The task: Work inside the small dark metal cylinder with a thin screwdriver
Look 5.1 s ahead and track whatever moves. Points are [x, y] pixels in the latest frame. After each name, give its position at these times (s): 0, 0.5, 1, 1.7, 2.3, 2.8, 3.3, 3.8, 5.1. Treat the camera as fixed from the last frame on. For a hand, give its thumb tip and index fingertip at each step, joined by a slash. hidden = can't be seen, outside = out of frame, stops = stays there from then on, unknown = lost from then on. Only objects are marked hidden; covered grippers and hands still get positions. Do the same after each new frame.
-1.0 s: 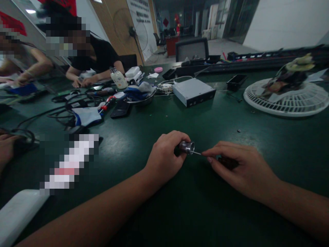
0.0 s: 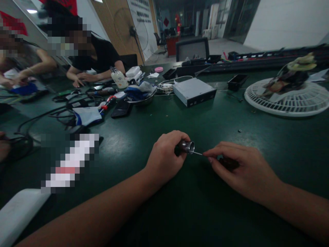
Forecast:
thin screwdriver: [217, 158] [217, 157] [217, 157] [217, 155] [216, 159] [216, 159] [216, 159] [216, 155] [223, 148]
small round black insert: hidden hidden hidden hidden hidden hidden [194, 150] [196, 147] [211, 152]
right hand: [213, 159]/[203, 157] [213, 159]/[204, 157] [214, 158]/[204, 157] [215, 156]/[205, 154] [213, 160]/[202, 158] [213, 159]/[204, 157] [213, 160]/[203, 157] [214, 156]/[203, 152] [212, 157]/[209, 152]

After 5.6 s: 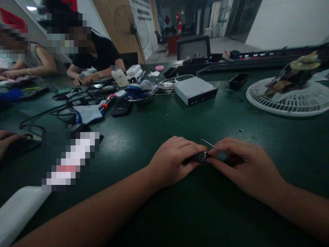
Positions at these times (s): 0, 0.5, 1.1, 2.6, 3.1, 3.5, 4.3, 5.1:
small dark metal cylinder: [197, 156] [198, 155] [188, 148] stops
thin screwdriver: [222, 152] [219, 151] [217, 157] stops
left hand: [200, 162]/[208, 154] [197, 158]/[204, 150] [184, 150]/[190, 145] [186, 148]/[192, 144] stops
right hand: [211, 159]/[209, 157] [213, 156]/[211, 150] [215, 159]/[206, 156] [216, 160]/[207, 158] [216, 160]/[207, 157] [216, 159]/[205, 156] [216, 157]/[205, 152] [216, 158]/[204, 153]

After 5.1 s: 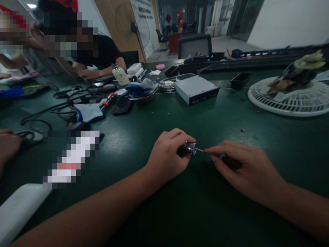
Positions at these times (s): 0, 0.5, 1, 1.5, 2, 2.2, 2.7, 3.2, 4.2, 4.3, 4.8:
small dark metal cylinder: [187, 148] [187, 148] [188, 148] [187, 148] [186, 142] [192, 147] [200, 162] [203, 159] [201, 156] [200, 157] [203, 160]
thin screwdriver: [217, 156] [218, 155] [218, 156] [219, 155] [221, 150] [227, 146] [218, 152] [231, 139] [228, 152] [227, 153] [221, 153]
small round black insert: hidden hidden hidden [198, 148] [207, 144] [207, 144] [214, 144] [223, 144] [208, 156] [208, 157] hidden
left hand: [186, 150]/[194, 143] [187, 150]/[195, 143] [187, 150]/[194, 143] [187, 150]/[195, 143] [186, 147]/[191, 139] [190, 151]/[197, 144] [195, 164]/[209, 160] [199, 162]/[210, 153] [201, 163]/[207, 152] [201, 164]/[207, 153] [204, 164]/[210, 155]
right hand: [216, 158]/[204, 154] [217, 157]/[205, 151] [217, 157]/[206, 153] [217, 157]/[205, 152] [218, 157]/[209, 150] [224, 148]/[212, 147] [217, 155]/[208, 149] [223, 141]/[213, 138] [215, 155]/[210, 155] [215, 156]/[210, 156] [215, 155]/[213, 156]

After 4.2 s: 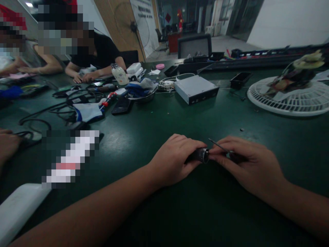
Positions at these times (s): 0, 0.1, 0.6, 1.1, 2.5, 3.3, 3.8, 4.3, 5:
small dark metal cylinder: [199, 155] [199, 156] [202, 158] [201, 161] [186, 150] stops
thin screwdriver: [226, 150] [225, 152] [219, 151] [216, 159] [215, 155] [215, 160] stops
left hand: [200, 162]/[205, 151] [200, 162]/[206, 152] [203, 163]/[208, 154] [201, 163]/[208, 157] [185, 148]/[193, 147] stops
right hand: [214, 154]/[208, 154] [213, 154]/[209, 154] [213, 154]/[212, 155] [208, 162]/[211, 157] [214, 156]/[205, 154] [212, 161]/[203, 160] [211, 161]/[203, 159] [212, 160]/[204, 158] [211, 161]/[201, 159]

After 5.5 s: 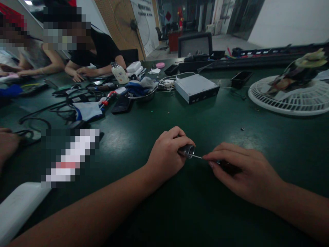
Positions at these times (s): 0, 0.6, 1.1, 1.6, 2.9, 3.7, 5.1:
thin screwdriver: [216, 162] [217, 159] [218, 157] [218, 156] [216, 162] [216, 158] [218, 155]
right hand: [214, 164]/[203, 161] [215, 160]/[206, 158] [216, 159]/[208, 157] [217, 159]/[207, 156] [214, 164]/[204, 161] [216, 159]/[204, 156] [217, 158]/[207, 154]

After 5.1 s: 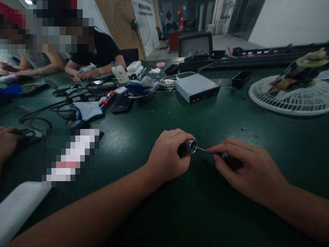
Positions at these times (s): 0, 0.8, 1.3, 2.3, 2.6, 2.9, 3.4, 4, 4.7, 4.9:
small dark metal cylinder: [188, 146] [189, 150] [189, 149] [189, 151] [192, 153] [192, 151] [200, 154] [203, 159] [185, 147] [186, 149]
thin screwdriver: [218, 155] [218, 158] [216, 158] [235, 139] [222, 145] [221, 148] [220, 150] [220, 152] [215, 154] [215, 154]
small round black insert: [193, 147] [194, 151] [194, 148] [210, 145] [215, 147] [213, 150] [207, 155] hidden hidden hidden
left hand: [185, 150]/[194, 143] [197, 152]/[191, 145] [198, 152]/[193, 147] [196, 153]/[198, 144] [203, 159]/[201, 147] [204, 161]/[197, 147] [197, 160]/[203, 151] [201, 163]/[209, 157] [184, 146]/[187, 144] [185, 147]/[189, 146]
right hand: [217, 158]/[207, 154] [216, 159]/[205, 156] [215, 160]/[203, 156] [224, 140]/[220, 150] [216, 152]/[209, 142] [214, 153]/[213, 150] [213, 155]/[209, 153] [212, 161]/[215, 158] [216, 156]/[205, 151] [215, 156]/[205, 152]

